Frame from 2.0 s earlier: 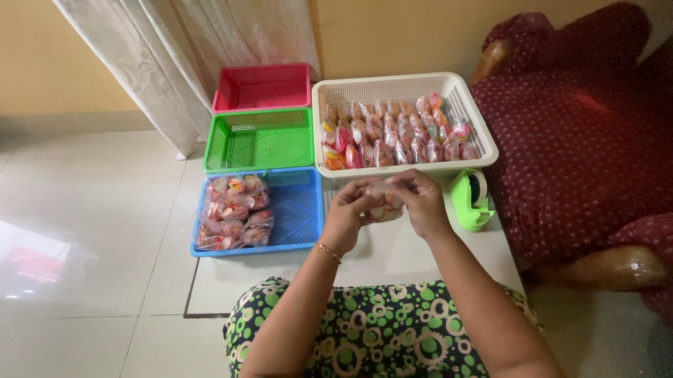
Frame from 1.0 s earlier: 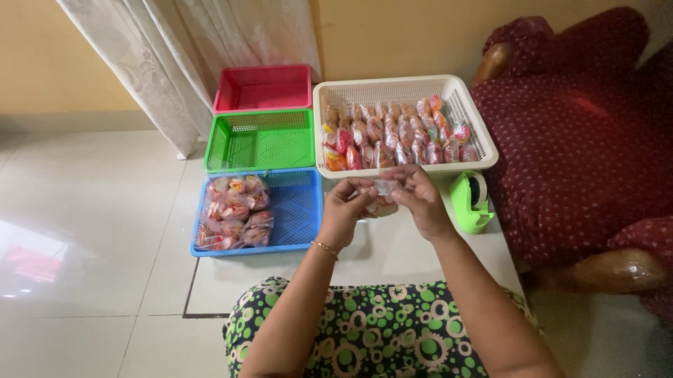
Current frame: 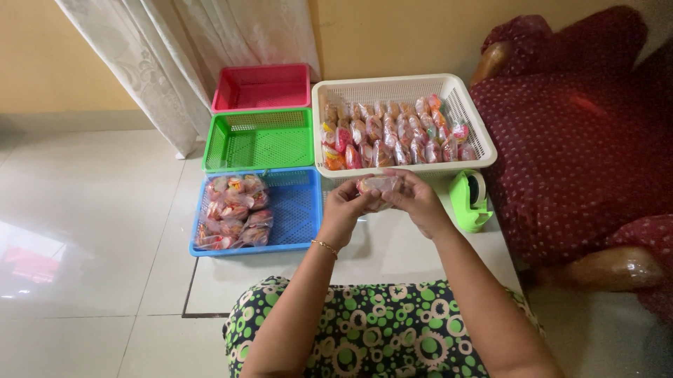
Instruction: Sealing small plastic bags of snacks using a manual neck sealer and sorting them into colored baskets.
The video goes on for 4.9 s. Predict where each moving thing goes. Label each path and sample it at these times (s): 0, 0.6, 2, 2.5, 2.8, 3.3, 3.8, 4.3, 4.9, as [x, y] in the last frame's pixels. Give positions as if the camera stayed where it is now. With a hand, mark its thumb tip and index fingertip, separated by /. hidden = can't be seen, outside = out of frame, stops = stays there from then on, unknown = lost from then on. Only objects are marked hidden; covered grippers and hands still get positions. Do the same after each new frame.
small clear plastic bag of snacks: [380, 189] [393, 187] [400, 186] [399, 184] [398, 183] [399, 186] [399, 184] [401, 182] [403, 181]
left hand: [378, 193]/[371, 180] [391, 188]/[384, 178] [399, 185]/[392, 181] [397, 184]/[390, 179] [395, 185]/[389, 181] [398, 186]/[391, 178] [398, 186]/[388, 172] [401, 189]/[387, 169] [404, 191]/[390, 170]
right hand: [382, 192]/[385, 171] [493, 195]/[496, 192] [480, 218]/[490, 220] [481, 228]/[487, 225] [481, 234]/[485, 232] [440, 200]/[441, 168] [409, 192]/[417, 154] [406, 190]/[414, 158] [405, 184]/[411, 160]

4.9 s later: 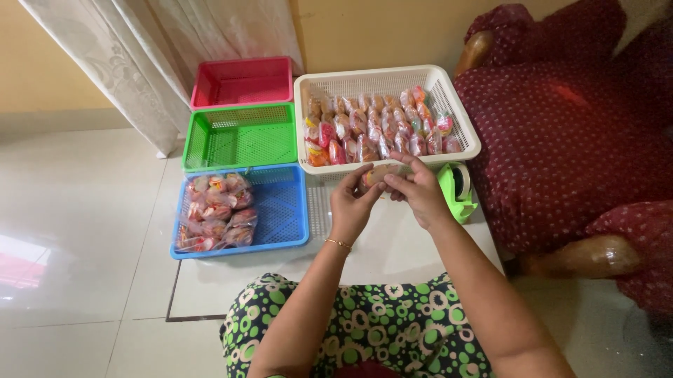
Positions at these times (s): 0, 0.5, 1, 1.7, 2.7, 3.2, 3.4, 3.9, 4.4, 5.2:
small clear plastic bag of snacks: [384, 175] [384, 175] [378, 172] [360, 168] [373, 168] [378, 170] [376, 173] [369, 172] [366, 171] [409, 143]
left hand: [385, 186]/[371, 164] [379, 182]/[369, 165] [369, 174]/[363, 163] [344, 168]/[351, 163] [368, 180]/[361, 171] [376, 182]/[365, 176] [379, 182]/[368, 173] [369, 179]/[361, 178] [370, 184]/[359, 177] [411, 152]/[400, 149]
right hand: [386, 178]/[392, 154] [385, 177]/[389, 155] [380, 177]/[386, 160] [364, 192]/[376, 167] [369, 178]/[375, 163] [381, 172]/[383, 160] [379, 169]/[381, 162] [368, 187]/[373, 172] [367, 184]/[371, 169] [403, 156]/[411, 131]

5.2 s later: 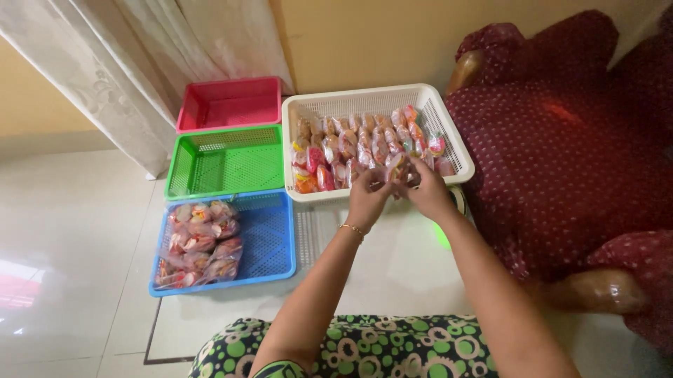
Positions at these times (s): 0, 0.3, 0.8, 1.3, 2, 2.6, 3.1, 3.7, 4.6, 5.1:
small clear plastic bag of snacks: [399, 171] [403, 143] [394, 140] [390, 137] [388, 139] hidden hidden hidden hidden hidden
small clear plastic bag of snacks: [227, 250] [227, 250] [227, 250] [227, 250] [227, 250] [227, 250] [225, 251] [250, 244] [342, 229] [346, 234]
left hand: [400, 182]/[389, 177] [395, 148]/[393, 142] [382, 155]/[387, 146] [385, 163]/[388, 150] [373, 177]/[377, 158] [218, 233]/[220, 224] [223, 268]/[213, 252] [229, 222]/[227, 229] [325, 209]/[330, 214] [325, 210]/[335, 203]
right hand: [392, 185]/[400, 158] [396, 157]/[410, 122] [401, 160]/[396, 129] [398, 159]/[393, 138] [393, 155]/[392, 133] [284, 220]/[277, 216] [237, 256]/[236, 251] [257, 218]/[261, 219] [353, 201]/[346, 208] [354, 199]/[349, 201]

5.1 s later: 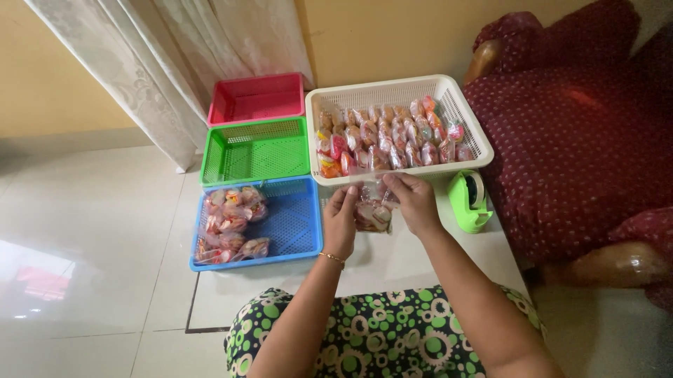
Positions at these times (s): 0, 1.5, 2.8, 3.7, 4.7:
small clear plastic bag of snacks: [372, 211] [387, 211] [368, 196] [372, 197] [382, 203]
left hand: [353, 188]/[362, 183] [394, 199]/[390, 196] [363, 184]/[362, 178] [367, 182]/[366, 175] [376, 187]/[375, 179]
right hand: [381, 175]/[376, 178] [380, 166]/[381, 168] [382, 171]/[383, 172] [388, 173]/[391, 173] [387, 176]/[388, 162]

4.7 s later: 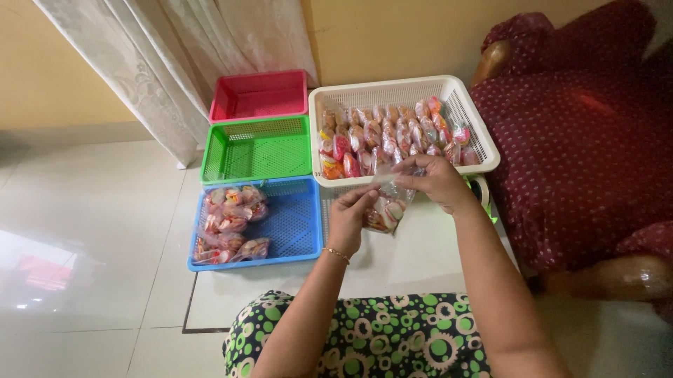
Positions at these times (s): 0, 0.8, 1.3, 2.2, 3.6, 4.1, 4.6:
small clear plastic bag of snacks: [386, 208] [387, 208] [387, 209] [390, 208] [367, 210] [368, 213] [368, 217]
left hand: [380, 191]/[380, 183] [372, 196]/[372, 186] [373, 192]/[378, 191] [382, 194]/[379, 197] [354, 176]/[354, 179] [360, 177]/[359, 178] [358, 183]/[356, 174]
right hand: [392, 181]/[393, 166] [400, 181]/[396, 172] [401, 183]/[399, 180] [400, 166]/[396, 163] [373, 181]/[371, 188] [364, 193]/[365, 192] [364, 197]/[366, 190]

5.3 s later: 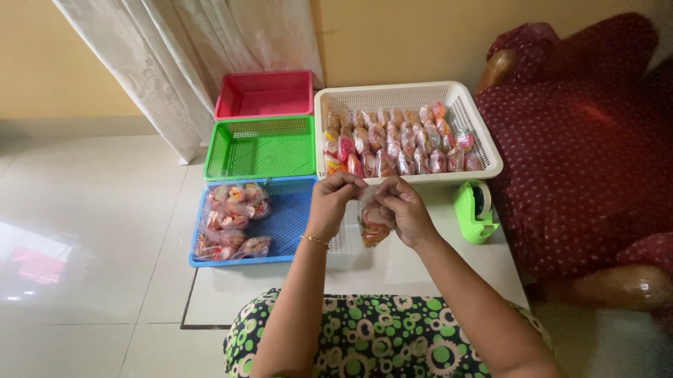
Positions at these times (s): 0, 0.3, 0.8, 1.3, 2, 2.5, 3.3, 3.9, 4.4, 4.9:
small clear plastic bag of snacks: [374, 219] [374, 214] [378, 204] [388, 199] [387, 195] [387, 192] [389, 190] [394, 187] [392, 182] [390, 174]
left hand: [360, 187]/[364, 180] [369, 184]/[364, 173] [375, 187]/[373, 188] [389, 186]/[385, 183] [384, 178]/[382, 179] [388, 176]/[383, 171] [381, 182]/[381, 173] [397, 197]/[391, 174] [388, 187]/[383, 179] [392, 184]/[372, 166]
right hand: [378, 196]/[380, 192] [382, 191]/[383, 189] [386, 189]/[385, 190] [390, 177]/[390, 173] [389, 172]/[388, 162] [389, 178]/[389, 169] [389, 175]/[390, 161] [402, 176]/[400, 166] [398, 174]/[396, 164] [391, 175]/[405, 151]

